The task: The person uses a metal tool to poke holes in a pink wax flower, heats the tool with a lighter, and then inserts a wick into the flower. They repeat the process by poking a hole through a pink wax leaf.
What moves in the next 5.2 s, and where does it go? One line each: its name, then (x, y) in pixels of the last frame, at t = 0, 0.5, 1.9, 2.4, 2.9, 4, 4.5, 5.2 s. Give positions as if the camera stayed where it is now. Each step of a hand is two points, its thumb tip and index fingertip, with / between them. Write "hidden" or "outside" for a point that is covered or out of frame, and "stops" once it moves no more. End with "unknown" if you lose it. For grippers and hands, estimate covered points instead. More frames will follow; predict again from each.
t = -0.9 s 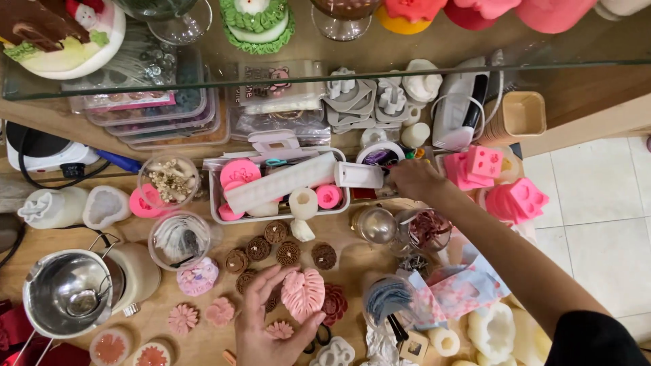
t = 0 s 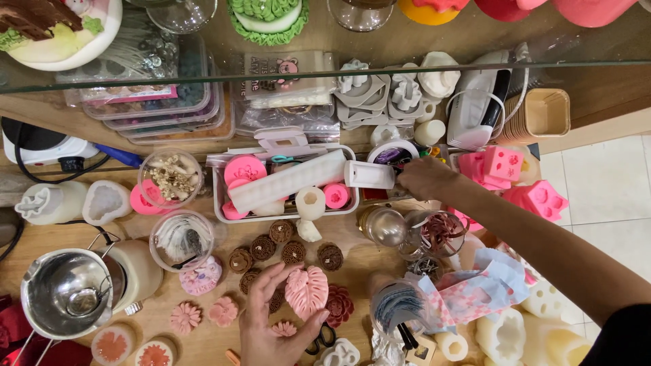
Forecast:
pink wax leaf: (306, 291) (311, 299) outside outside outside outside outside outside
left hand: (322, 312)/(282, 264) (323, 332)/(281, 264) outside outside outside outside outside outside
right hand: (414, 189)/(412, 188) (415, 199)/(404, 191) outside outside outside outside outside outside

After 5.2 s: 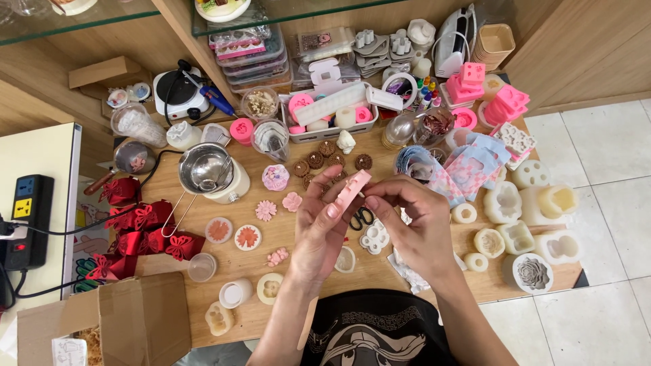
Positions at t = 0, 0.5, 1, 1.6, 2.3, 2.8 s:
pink wax leaf: (351, 192) (354, 193) (357, 195) (360, 199) (368, 204) (365, 201)
left hand: (337, 208)/(339, 168) (344, 209)/(340, 167) (348, 213)/(341, 166) (344, 213)/(346, 169) (368, 226)/(347, 166) (344, 214)/(357, 169)
right hand: (369, 201)/(366, 194) (369, 202)/(369, 194) (370, 201)/(375, 192) (370, 205)/(382, 187) (384, 202)/(391, 184) (374, 206)/(386, 187)

